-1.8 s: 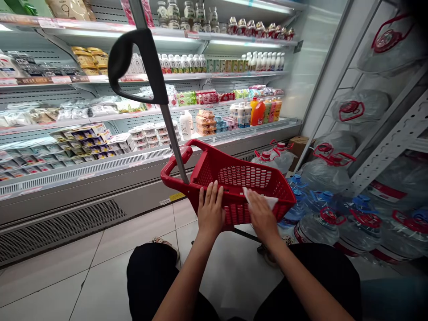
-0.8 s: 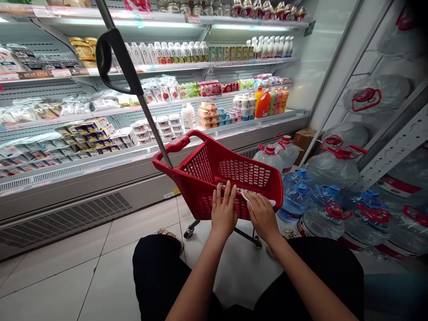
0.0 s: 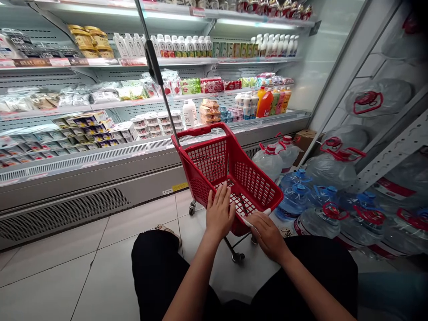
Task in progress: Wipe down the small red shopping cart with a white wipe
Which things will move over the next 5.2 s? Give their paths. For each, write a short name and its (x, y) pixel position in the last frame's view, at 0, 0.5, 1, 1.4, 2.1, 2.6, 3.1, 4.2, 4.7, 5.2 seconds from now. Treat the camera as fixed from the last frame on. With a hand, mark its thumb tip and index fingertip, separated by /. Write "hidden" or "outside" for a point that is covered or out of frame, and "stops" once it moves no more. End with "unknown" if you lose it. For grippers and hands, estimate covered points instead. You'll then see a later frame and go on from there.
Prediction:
small red shopping cart: (226, 176) (233, 176) (233, 180) (233, 174) (231, 175) (231, 170) (233, 171) (238, 176) (238, 176) (241, 178)
white wipe: (257, 216) (265, 211) (271, 211) (252, 214) (254, 192) (241, 203) (239, 192) (256, 180) (236, 190) (282, 176)
left hand: (233, 203)/(232, 187) (242, 214)/(242, 198) (224, 224)/(229, 205) (236, 222)/(238, 203) (222, 222)/(225, 203) (244, 219)/(233, 196) (232, 213)/(219, 192) (227, 210)/(216, 189) (227, 205)/(225, 190) (235, 203)/(231, 186)
right hand: (253, 227)/(242, 214) (258, 222)/(250, 209) (281, 228)/(269, 214) (248, 230)/(239, 214) (259, 204)/(248, 195) (242, 219)/(231, 209) (242, 206)/(232, 194) (257, 191)/(247, 180) (240, 202)/(229, 190) (277, 189)/(269, 174)

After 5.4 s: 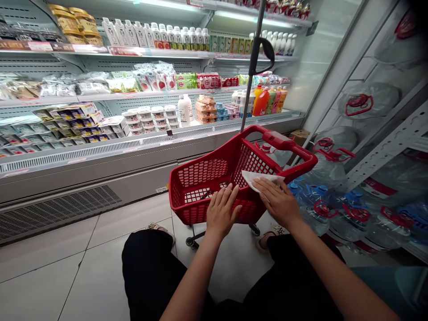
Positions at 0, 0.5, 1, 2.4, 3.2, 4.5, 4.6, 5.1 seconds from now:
small red shopping cart: (237, 178) (235, 178) (235, 176) (229, 174) (229, 170) (229, 171) (227, 169) (222, 170)
white wipe: (259, 180) (274, 174) (290, 162) (241, 180) (233, 206) (266, 191) (263, 189) (256, 203)
left hand: (241, 205)/(240, 186) (239, 206)/(237, 186) (221, 205)/(220, 191) (206, 218)/(203, 196) (217, 213)/(215, 192) (237, 209)/(234, 189) (236, 204)/(233, 188) (243, 218)/(244, 197)
right hand: (263, 194)/(253, 180) (272, 187)/(265, 172) (292, 176)/(286, 161) (244, 193)/(237, 179) (238, 223)/(228, 208) (268, 205)/(267, 189) (265, 202)/(264, 186) (249, 219)/(244, 202)

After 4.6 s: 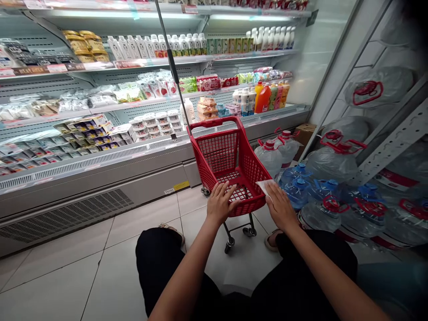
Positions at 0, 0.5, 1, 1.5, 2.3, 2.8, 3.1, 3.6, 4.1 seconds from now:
small red shopping cart: (229, 168) (224, 169) (222, 172) (225, 176) (232, 177) stops
white wipe: (265, 185) (259, 199) (270, 195) (279, 202) (266, 197) (260, 194) (257, 194) (256, 193) (262, 197)
left hand: (240, 201)/(236, 186) (247, 214)/(246, 193) (241, 201)/(243, 181) (230, 200)/(240, 182) (225, 192)/(229, 172) (227, 189)/(230, 171) (216, 183)/(221, 167) (212, 178)/(212, 167) (209, 181)/(211, 165)
right hand: (269, 198)/(267, 183) (252, 215)/(246, 199) (260, 206)/(259, 189) (270, 218)/(269, 201) (253, 205)/(248, 189) (241, 197)/(236, 180) (241, 198)/(233, 181) (237, 197)/(231, 178) (247, 201)/(238, 183)

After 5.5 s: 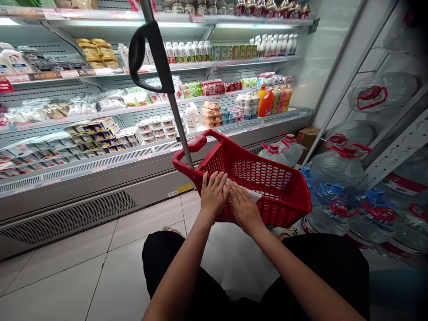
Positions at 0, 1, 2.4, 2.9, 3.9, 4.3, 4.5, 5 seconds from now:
small red shopping cart: (242, 180) (236, 177) (228, 180) (228, 171) (230, 176) (234, 177) (237, 179) (245, 178)
white wipe: (247, 193) (280, 205) (269, 210) (244, 209) (236, 192) (232, 198) (236, 195) (241, 188)
left hand: (225, 186)/(229, 174) (236, 188)/(236, 173) (231, 227)/(226, 206) (241, 207)/(232, 188) (221, 209)/(208, 189) (229, 209)/(219, 188) (233, 211)/(224, 189) (236, 203)/(227, 185)
right hand: (236, 203)/(228, 186) (278, 212)/(272, 194) (277, 227)/(264, 211) (253, 224)/(237, 213) (249, 201)/(233, 192) (240, 210)/(227, 197) (248, 206)/(233, 195) (248, 203)/(236, 188)

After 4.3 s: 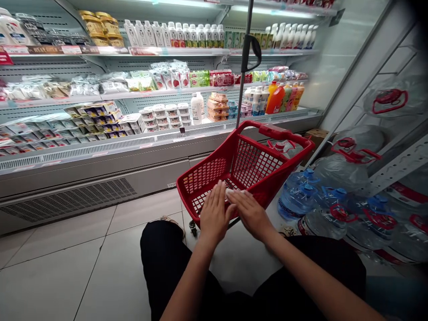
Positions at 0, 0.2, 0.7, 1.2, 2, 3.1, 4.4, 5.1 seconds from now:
small red shopping cart: (238, 173) (241, 175) (249, 175) (254, 174) (250, 175) (241, 169) (218, 174) (224, 173)
white wipe: (234, 193) (239, 191) (244, 184) (315, 164) (306, 165) (304, 168) (269, 153) (249, 174)
left hand: (231, 204)/(222, 183) (235, 207)/(227, 184) (238, 199)/(230, 180) (237, 199)/(233, 180) (248, 198)/(247, 179) (277, 185)/(271, 168) (250, 189)/(252, 168) (240, 177)/(229, 151)
right hand: (242, 206)/(230, 193) (250, 203)/(235, 191) (250, 200)/(240, 184) (317, 184)/(309, 164) (312, 177)/(301, 160) (304, 182)/(289, 167) (276, 154)/(262, 150) (243, 197)/(227, 182)

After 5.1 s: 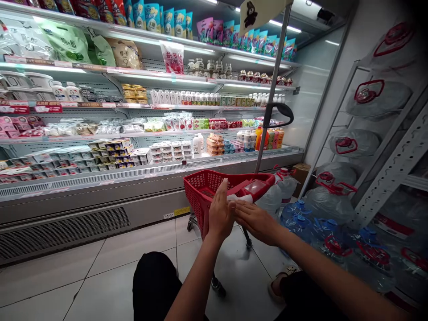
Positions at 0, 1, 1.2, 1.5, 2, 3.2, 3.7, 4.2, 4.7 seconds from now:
small red shopping cart: (222, 198) (217, 196) (217, 196) (217, 194) (220, 193) (222, 197) (221, 195) (226, 191) (234, 206)
white wipe: (241, 200) (243, 192) (229, 188) (237, 189) (242, 184) (248, 181) (247, 182) (259, 191) (270, 204)
left hand: (234, 201)/(226, 181) (225, 196)/(223, 179) (224, 195)/(224, 177) (225, 194)/(224, 177) (231, 194)/(228, 176) (223, 197)/(216, 175) (229, 208)/(224, 181) (253, 206)/(244, 183) (246, 222)/(245, 205)
right hand: (237, 219)/(224, 205) (246, 191)/(238, 183) (231, 193)/(225, 183) (242, 192)/(235, 184) (234, 192)/(227, 181) (237, 183)/(232, 177) (246, 186)/(239, 177) (253, 200)/(247, 190) (250, 211)/(245, 200)

